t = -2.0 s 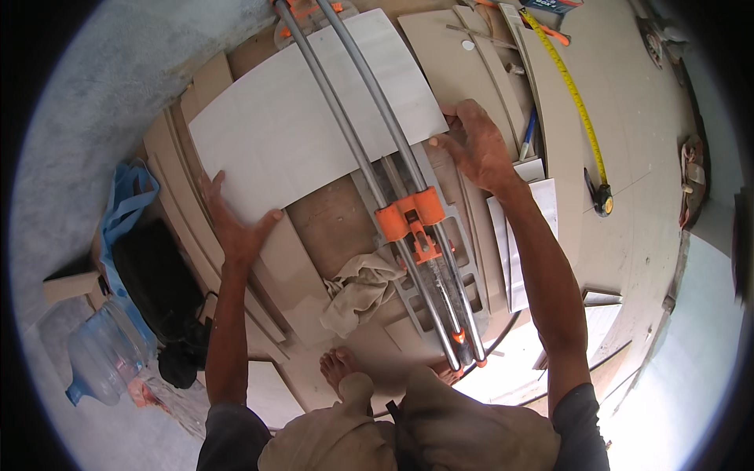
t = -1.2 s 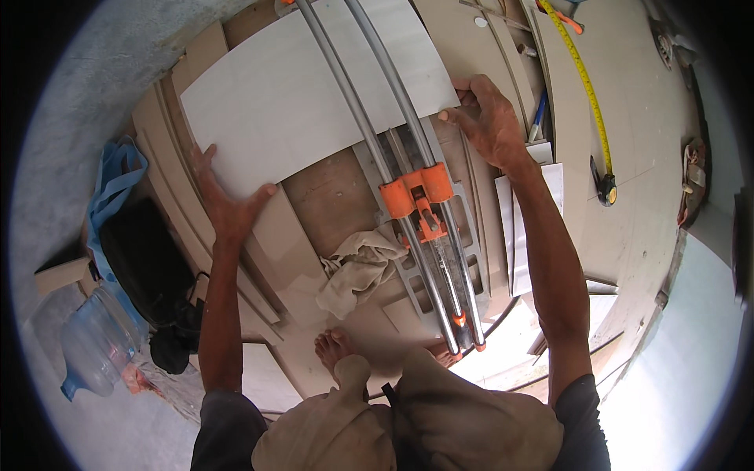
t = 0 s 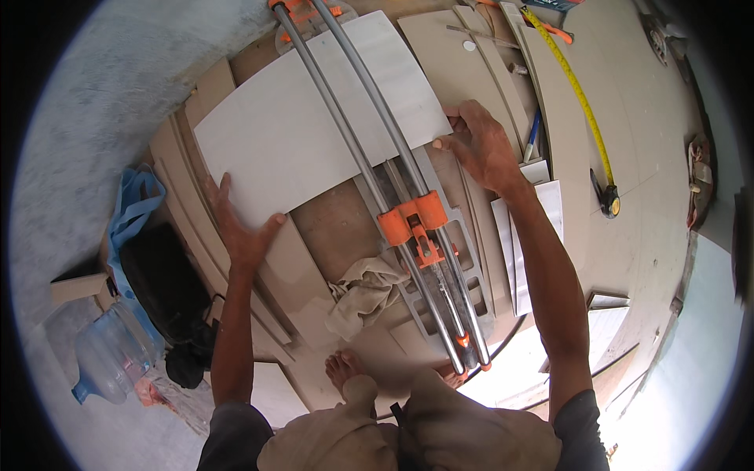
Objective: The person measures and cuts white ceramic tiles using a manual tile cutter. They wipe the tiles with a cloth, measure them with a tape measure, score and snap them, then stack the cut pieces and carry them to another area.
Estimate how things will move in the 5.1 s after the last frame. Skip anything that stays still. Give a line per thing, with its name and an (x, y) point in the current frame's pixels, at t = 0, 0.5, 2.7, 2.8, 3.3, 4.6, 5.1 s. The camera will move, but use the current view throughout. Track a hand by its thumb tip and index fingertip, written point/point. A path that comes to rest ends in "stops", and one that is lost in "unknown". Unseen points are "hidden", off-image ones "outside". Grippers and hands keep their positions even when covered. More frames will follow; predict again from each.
white ceramic tile: (320, 120) (318, 122) (312, 154) (313, 153) (312, 151) (293, 153) (289, 158)
orange tile cutter slider with handle: (413, 219) (413, 219) (413, 219) (413, 219) (413, 219) (395, 149) (402, 134)
left hand: (289, 217)/(225, 175) (288, 215)/(224, 175) (319, 197)/(273, 146) (319, 197)/(273, 146) (319, 199)/(274, 146) (319, 203)/(267, 146) (318, 201)/(274, 146)
right hand: (438, 142)/(450, 117) (437, 141)/(450, 117) (497, 363)/(502, 366) (496, 364)/(501, 367) (480, 372)/(485, 373) (486, 325)/(486, 332) (486, 304)/(495, 321)

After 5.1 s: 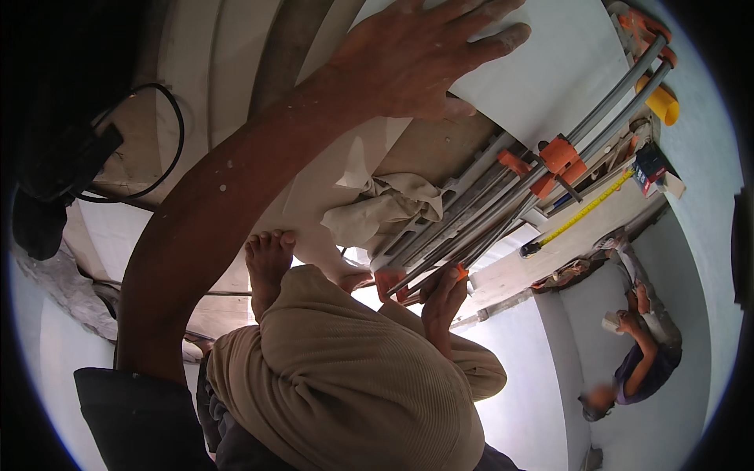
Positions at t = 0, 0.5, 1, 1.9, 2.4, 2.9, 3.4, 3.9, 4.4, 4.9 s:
white ceramic tile: (524, 65) (536, 62) (526, 48) (526, 55) (528, 49) (527, 44) (527, 39) (526, 35) (531, 37) (536, 39)
orange tile cutter slider with handle: (561, 160) (564, 157) (558, 156) (546, 154) (538, 148) (614, 110) (670, 75) (695, 91) (695, 94) (702, 109)
left hand: (483, 119)/(524, 29) (481, 121)/(527, 29) (458, 108)/(522, 33) (462, 107)/(522, 31) (455, 103)/(516, 29) unknown
right hand: (456, 268)/(442, 276) (465, 270)/(445, 273) (464, 275)/(444, 281) (439, 256)/(465, 241) (437, 255)/(463, 237) (486, 218)/(518, 196) (541, 162)/(572, 148) (594, 161)/(599, 148) (587, 156)/(590, 150) (589, 152)/(591, 157)

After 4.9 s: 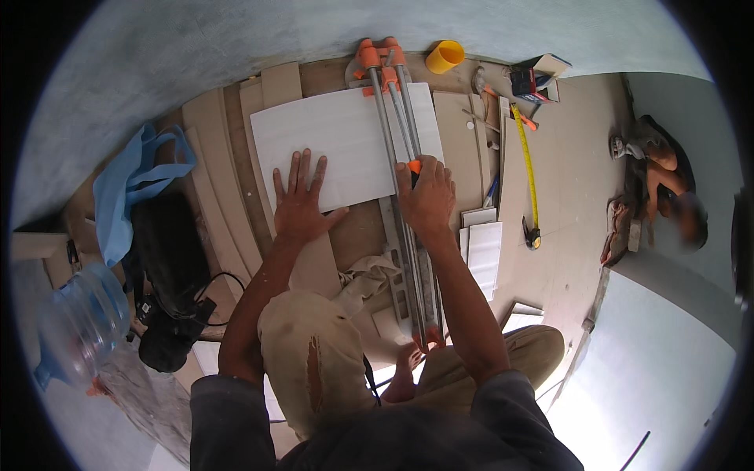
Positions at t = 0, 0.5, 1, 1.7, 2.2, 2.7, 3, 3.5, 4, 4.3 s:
white ceramic tile: (344, 146) hidden hidden hidden (326, 144) (329, 149) (330, 144) (320, 147) (274, 146) (257, 190)
narrow white tile strip: hidden hidden hidden (422, 136) (409, 133) (467, 185) (482, 260) (473, 262) (480, 272) (480, 272)
orange tile cutter slider with handle: (382, 58) (382, 58) (389, 64) (414, 225) (416, 215) stops
right hand: (405, 162)/(423, 157) (400, 161)/(415, 172) (403, 167)/(416, 181) (434, 329)/(441, 321) (427, 171)/(422, 177) (488, 227)/(485, 228) (497, 295)/(494, 292) (481, 298)/(474, 301) (483, 307)/(486, 304) (455, 315)/(441, 311)

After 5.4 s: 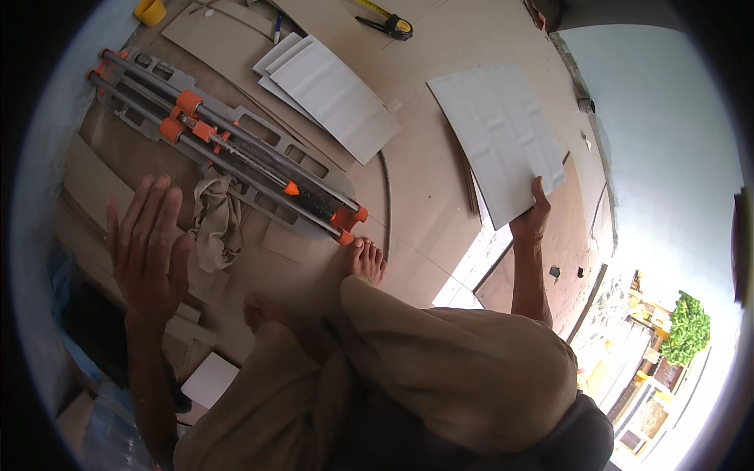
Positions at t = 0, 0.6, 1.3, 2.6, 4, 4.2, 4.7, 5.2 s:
white ceramic tile: (500, 139) (511, 163) (516, 165) (492, 164) (464, 184) stops
white ceramic tile: (211, 382) (211, 382) (211, 382) (211, 382) (262, 371) (250, 389) (254, 387) (264, 391)
left hand: (178, 233)/(174, 194) (159, 248)/(152, 219) (166, 255)/(159, 229) (162, 320)/(149, 305) (293, 414)/(307, 414) (291, 413)/(303, 411) (292, 419)/(304, 416) (299, 443)/(301, 429)
right hand: (539, 177)/(522, 166) (527, 194)/(520, 188) (531, 197)/(519, 195) (489, 110)/(496, 99) (217, 348)/(210, 335) (226, 372)/(208, 355) (229, 361)/(215, 345) (239, 361)/(233, 354)

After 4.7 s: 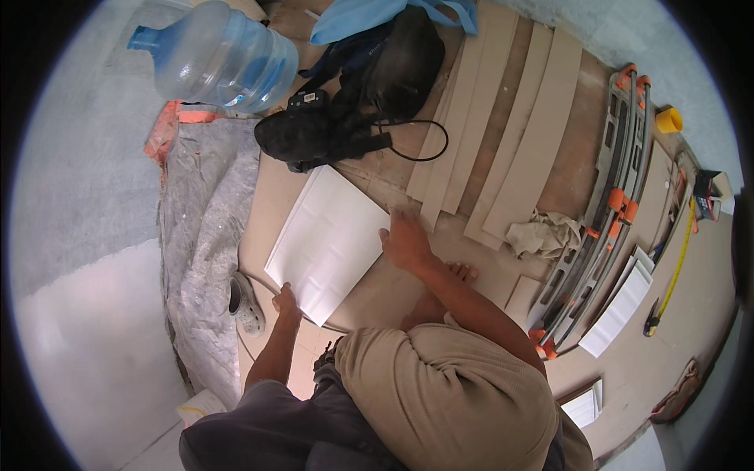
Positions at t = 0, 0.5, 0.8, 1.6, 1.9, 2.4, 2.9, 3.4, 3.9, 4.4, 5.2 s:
beige cloth: (543, 235) (543, 235) (543, 235) (529, 208) (465, 120) (458, 139) (516, 99) (542, 178) (470, 182) (512, 130) (567, 113)
white ceramic tile: (326, 241) (324, 252) (344, 248) (410, 160) (460, 163) (488, 158) (505, 167) (510, 135) (532, 168) (537, 169) (541, 164)
left hand: (287, 280)/(288, 289) (257, 288)/(270, 286) (255, 275)/(269, 266) (285, 168)/(310, 164) (319, 155)/(344, 151) (328, 132)/(359, 130) (344, 117)/(373, 121) (325, 93)/(360, 96) (374, 94)/(398, 107) (383, 106)/(405, 112) (391, 100)/(413, 111)
right hand: (383, 232)/(394, 211) (390, 246)/(393, 236) (426, 253)/(430, 242) (512, 226)/(517, 195) (397, 172)/(385, 140) (417, 160)/(403, 127) (468, 136)/(453, 94) (493, 196)/(493, 162) (454, 199)/(428, 169) (481, 131)/(483, 83) (510, 143)/(510, 126)

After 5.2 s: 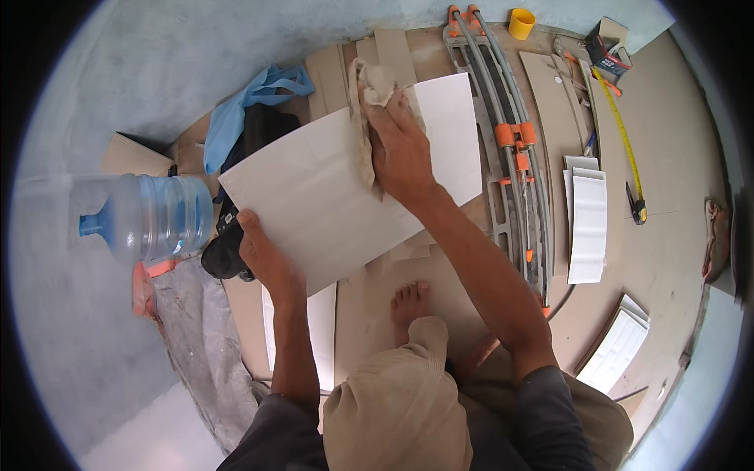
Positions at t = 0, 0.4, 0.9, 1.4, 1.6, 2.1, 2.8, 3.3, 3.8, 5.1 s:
beige cloth: (377, 115) (357, 125) (365, 194) (406, 283) (419, 279) stops
white ceramic tile: (356, 183) (356, 186) (342, 173) (334, 155) (341, 139) (399, 116) (367, 208) (355, 120) (386, 111) (451, 99)
left hand: (237, 215)/(271, 204) (234, 216)/(266, 205) (213, 212)/(245, 199) (212, 203)/(238, 193) (214, 219)/(235, 199) (193, 220)/(197, 185) (244, 151)/(265, 155) (238, 116)/(253, 117) (285, 98)/(298, 103) (363, 70)/(362, 91)
right hand: (351, 176)/(341, 164) (358, 162)/(340, 126) (373, 200)/(359, 186) (411, 293)/(395, 288) (397, 219)/(389, 211) (466, 130)/(460, 151) (432, 136)/(446, 135) (586, 134)/(572, 133) (548, 140)/(535, 140) (541, 131)/(540, 136)

